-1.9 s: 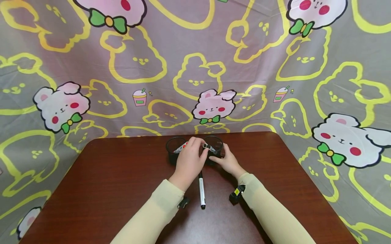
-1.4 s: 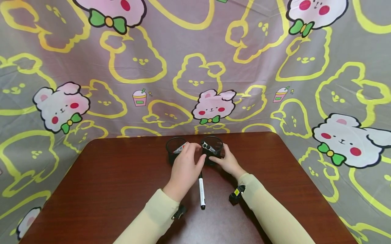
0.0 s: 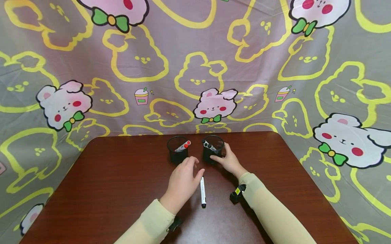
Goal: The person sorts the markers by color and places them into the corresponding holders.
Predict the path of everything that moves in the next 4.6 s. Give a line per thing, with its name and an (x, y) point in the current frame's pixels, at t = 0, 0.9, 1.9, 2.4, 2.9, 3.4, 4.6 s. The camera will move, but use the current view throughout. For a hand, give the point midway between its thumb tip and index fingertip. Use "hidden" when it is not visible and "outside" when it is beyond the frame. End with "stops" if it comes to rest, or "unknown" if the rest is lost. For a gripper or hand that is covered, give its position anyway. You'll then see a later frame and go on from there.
left hand: (201, 168) (199, 187) (201, 197) (203, 198) (204, 199) (205, 200) (206, 202)

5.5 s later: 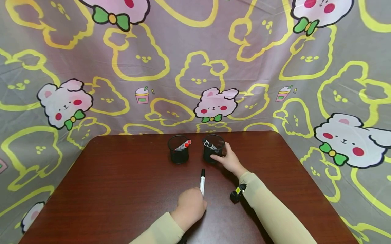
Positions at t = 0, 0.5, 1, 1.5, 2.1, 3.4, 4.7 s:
white marker with black cap: (202, 186) (199, 184) (195, 183) (194, 181) (195, 177) (195, 174) (202, 151)
left hand: (201, 201) (194, 194) (191, 189) (188, 185) (188, 181) (190, 173) (195, 148)

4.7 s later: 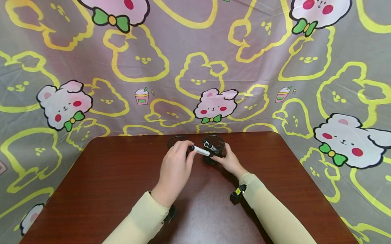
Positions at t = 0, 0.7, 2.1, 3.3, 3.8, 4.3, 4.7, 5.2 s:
white marker with black cap: (202, 151) (208, 144) (213, 145) (215, 146) stops
left hand: (195, 149) (203, 140) (210, 142) (214, 143) (214, 145) stops

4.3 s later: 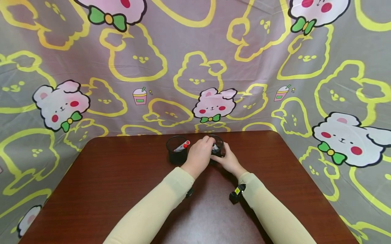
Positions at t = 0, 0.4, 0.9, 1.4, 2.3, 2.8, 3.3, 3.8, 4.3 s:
left hand: (214, 145) (213, 147) (213, 147) (214, 147) (214, 147) (212, 147) (210, 153) (208, 165) (201, 172)

